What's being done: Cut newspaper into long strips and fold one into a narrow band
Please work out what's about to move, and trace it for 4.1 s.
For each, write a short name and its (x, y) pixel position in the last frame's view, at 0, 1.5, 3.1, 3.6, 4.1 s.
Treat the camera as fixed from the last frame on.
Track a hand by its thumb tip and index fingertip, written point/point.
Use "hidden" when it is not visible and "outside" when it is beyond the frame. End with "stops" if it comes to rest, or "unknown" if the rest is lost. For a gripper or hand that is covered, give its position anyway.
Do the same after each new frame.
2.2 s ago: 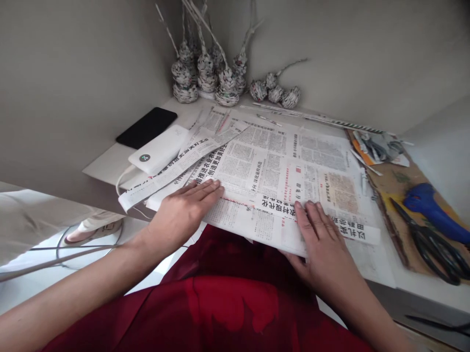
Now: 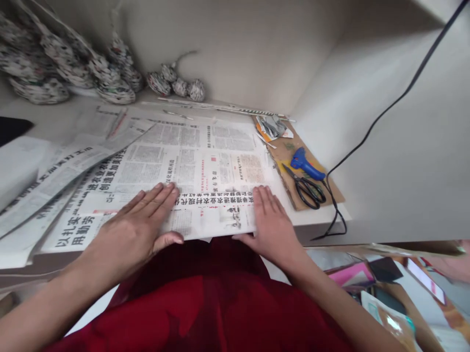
folded newspaper strip: (200, 213) (198, 156) (152, 107) (157, 108) (163, 97)
black-handled scissors: (304, 187) (304, 187) (233, 212) (216, 210) (218, 204)
left hand: (182, 241)/(181, 190) (170, 119)/(181, 124) (130, 66)/(131, 77) (140, 71)/(142, 84) (170, 114)/(158, 83)
right hand: (233, 233)/(252, 189) (266, 209)/(261, 203) (238, 228)/(218, 221) (219, 232)/(205, 224) (224, 215)/(204, 214)

